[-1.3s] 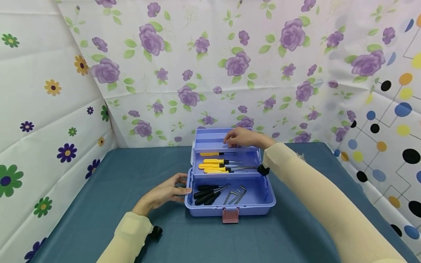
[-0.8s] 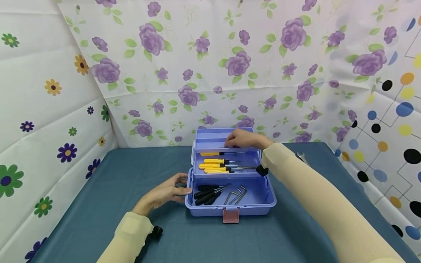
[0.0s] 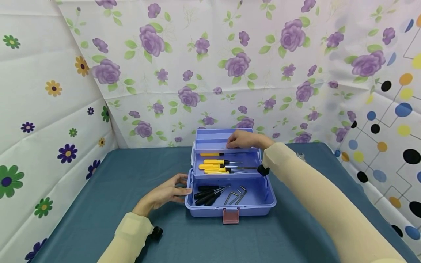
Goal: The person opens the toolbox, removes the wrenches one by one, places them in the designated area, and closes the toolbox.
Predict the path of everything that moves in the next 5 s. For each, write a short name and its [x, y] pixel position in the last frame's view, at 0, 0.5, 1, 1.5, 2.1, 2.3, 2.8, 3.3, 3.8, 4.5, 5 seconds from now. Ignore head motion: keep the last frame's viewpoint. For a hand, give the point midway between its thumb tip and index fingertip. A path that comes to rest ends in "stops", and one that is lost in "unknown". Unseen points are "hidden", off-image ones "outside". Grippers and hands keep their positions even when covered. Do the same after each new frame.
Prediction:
small silver wrench: hidden [235, 148] [237, 148] [237, 145] [241, 140] [245, 139] [259, 137] [273, 141] [281, 150] [283, 163] [283, 168]
right hand: [224, 147] [226, 148] [228, 147] [227, 143] [231, 135] [235, 134] [249, 132] [263, 134] [273, 144] [276, 157] [276, 160]

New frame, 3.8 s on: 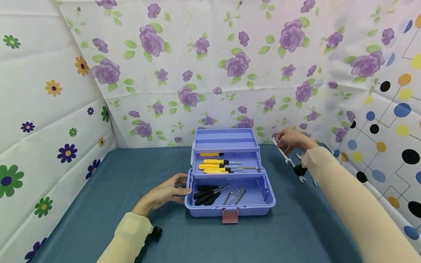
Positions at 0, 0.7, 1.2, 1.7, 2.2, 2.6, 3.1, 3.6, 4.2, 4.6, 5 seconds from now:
small silver wrench: [281, 150] [283, 163] [283, 168] stops
right hand: [272, 144] [275, 157] [276, 160] [275, 162] [275, 162] [275, 162] [276, 163] [277, 163] [277, 158] [268, 151] [263, 150]

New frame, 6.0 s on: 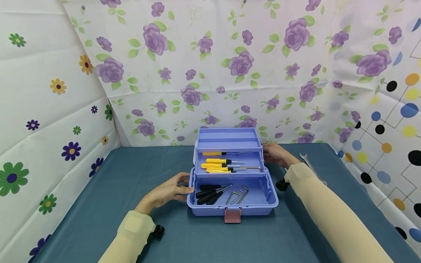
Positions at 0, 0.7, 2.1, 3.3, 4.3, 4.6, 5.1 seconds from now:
left hand: [192, 180] [187, 161] [195, 147] [191, 133] [191, 124] [191, 125] [189, 129]
right hand: [255, 147] [254, 148] [255, 146] [259, 132] [260, 123] [260, 122] [265, 128]

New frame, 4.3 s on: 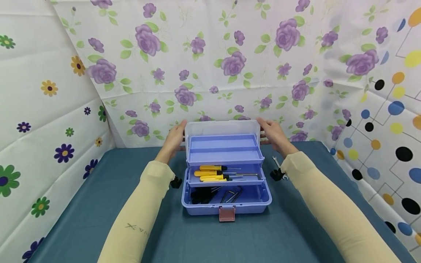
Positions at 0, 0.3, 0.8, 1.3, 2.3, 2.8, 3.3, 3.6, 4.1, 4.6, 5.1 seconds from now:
blue toolbox with white lid: [225, 172] [225, 172] [225, 172] [225, 173] [226, 175] [226, 177] [226, 179] [226, 179] [226, 181] stops
left hand: [185, 125] [185, 125] [183, 129] [182, 135] [184, 142] [184, 147] [184, 155] [184, 159] [185, 173] [185, 182] [186, 189]
right hand: [253, 122] [253, 122] [258, 127] [261, 134] [260, 143] [261, 145] [262, 153] [263, 156] [264, 171] [264, 181] [263, 187]

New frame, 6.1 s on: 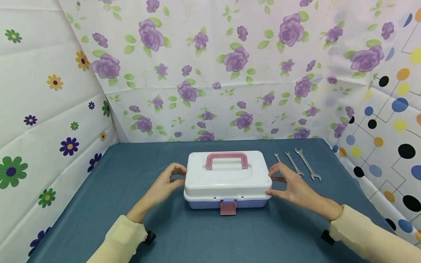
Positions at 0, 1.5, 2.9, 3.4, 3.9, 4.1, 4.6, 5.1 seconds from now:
right hand: [264, 184] [264, 184] [222, 219] [219, 220] [221, 218] [221, 221] [221, 210] [222, 203]

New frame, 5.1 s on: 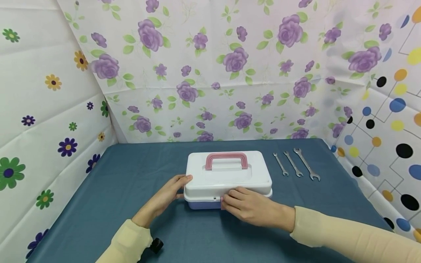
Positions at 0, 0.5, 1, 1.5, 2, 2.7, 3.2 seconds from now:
right hand: [222, 203] [224, 203] [224, 201] [223, 199] [223, 200] [222, 199] [232, 194]

